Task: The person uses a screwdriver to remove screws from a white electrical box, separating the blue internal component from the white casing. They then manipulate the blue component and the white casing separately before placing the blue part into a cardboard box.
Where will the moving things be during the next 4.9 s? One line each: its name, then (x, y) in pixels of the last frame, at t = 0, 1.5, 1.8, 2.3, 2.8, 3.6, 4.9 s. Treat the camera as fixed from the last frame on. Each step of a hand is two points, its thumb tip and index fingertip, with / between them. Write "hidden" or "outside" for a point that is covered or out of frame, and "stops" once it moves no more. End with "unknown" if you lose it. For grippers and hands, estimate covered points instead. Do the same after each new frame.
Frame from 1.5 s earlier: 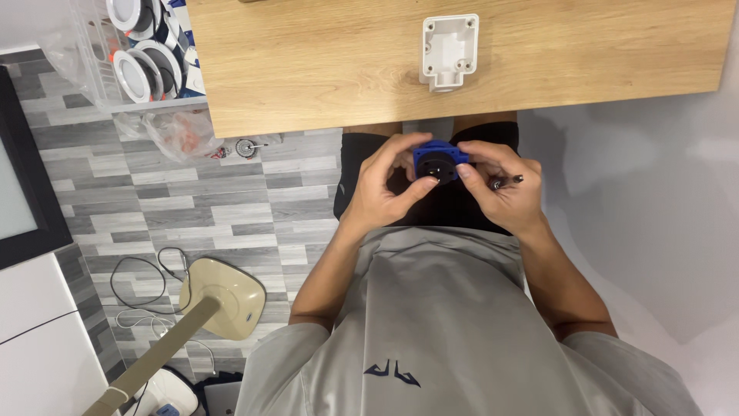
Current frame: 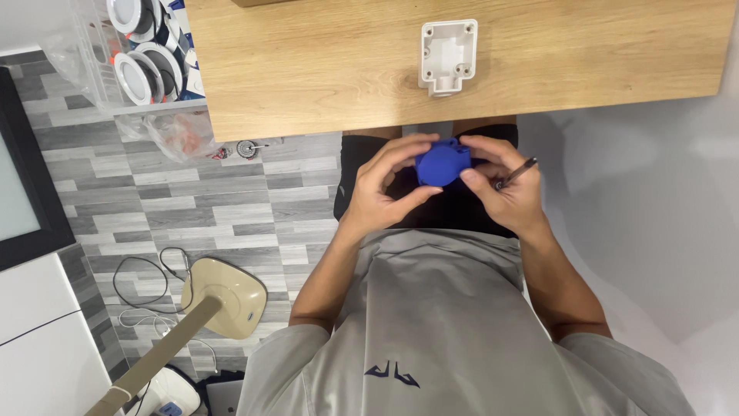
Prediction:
blue and black socket insert: (442, 163) (437, 164) (437, 160) (438, 158) (439, 155) (387, 142) hidden
orange-handled screwdriver: (510, 177) (502, 181) (503, 180) (505, 180) (505, 167) (562, 103) (592, 20)
left hand: (441, 189)/(430, 140) (429, 177)/(425, 132) (436, 184)/(432, 146) (433, 180)/(424, 133) (436, 180)/(430, 154) (409, 157)/(411, 113) unknown
right hand: (465, 168)/(466, 139) (457, 164)/(453, 146) (459, 172)/(457, 137) (455, 169)/(457, 143) (462, 162)/(457, 133) (516, 110)/(537, 56) (542, 21)/(547, 17)

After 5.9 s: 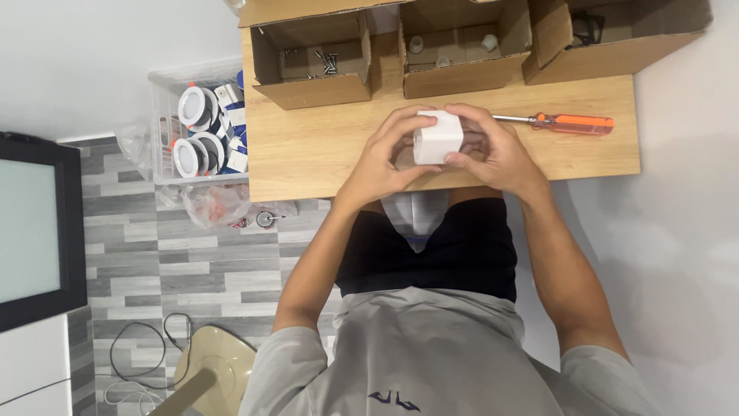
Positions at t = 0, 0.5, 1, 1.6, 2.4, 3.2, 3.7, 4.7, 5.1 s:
left hand: (444, 173)/(436, 117) (439, 165)/(435, 115) (440, 161)/(428, 104) (441, 165)/(431, 110) (441, 168)/(432, 113) (430, 163)/(429, 112) (442, 166)/(433, 114) (435, 161)/(424, 111) (434, 160)/(426, 119)

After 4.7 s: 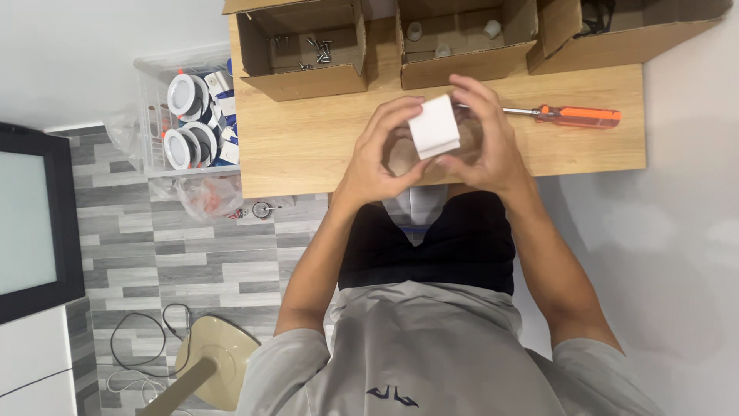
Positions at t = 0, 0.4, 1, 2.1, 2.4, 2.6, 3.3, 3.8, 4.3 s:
left hand: (434, 158)/(423, 105) (433, 156)/(424, 114) (430, 154)/(417, 103) (432, 154)/(424, 114) (430, 149)/(415, 97) (433, 153)/(411, 93) (434, 156)/(405, 138) (438, 162)/(406, 160) (425, 142)/(413, 96)
right hand: (430, 159)/(452, 91) (435, 146)/(458, 88) (425, 162)/(450, 102) (438, 152)/(453, 99) (431, 146)/(452, 100) (425, 155)/(434, 118) (424, 160)/(433, 110) (427, 156)/(435, 111) (429, 155)/(436, 117)

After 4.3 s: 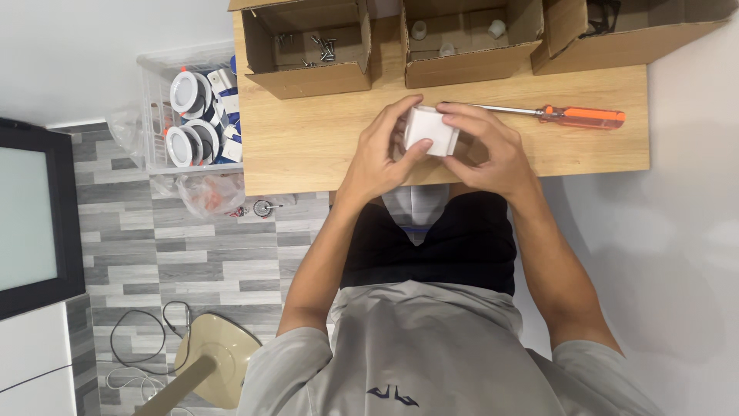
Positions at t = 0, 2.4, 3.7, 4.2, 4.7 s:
assembled white socket box with blue cap: hidden (156, 152) (203, 132) (163, 142) (349, 159)
left hand: (429, 141)/(417, 96) (394, 174)/(384, 165) (204, 134)/(189, 121) (188, 145)/(153, 120) (371, 171)/(349, 131)

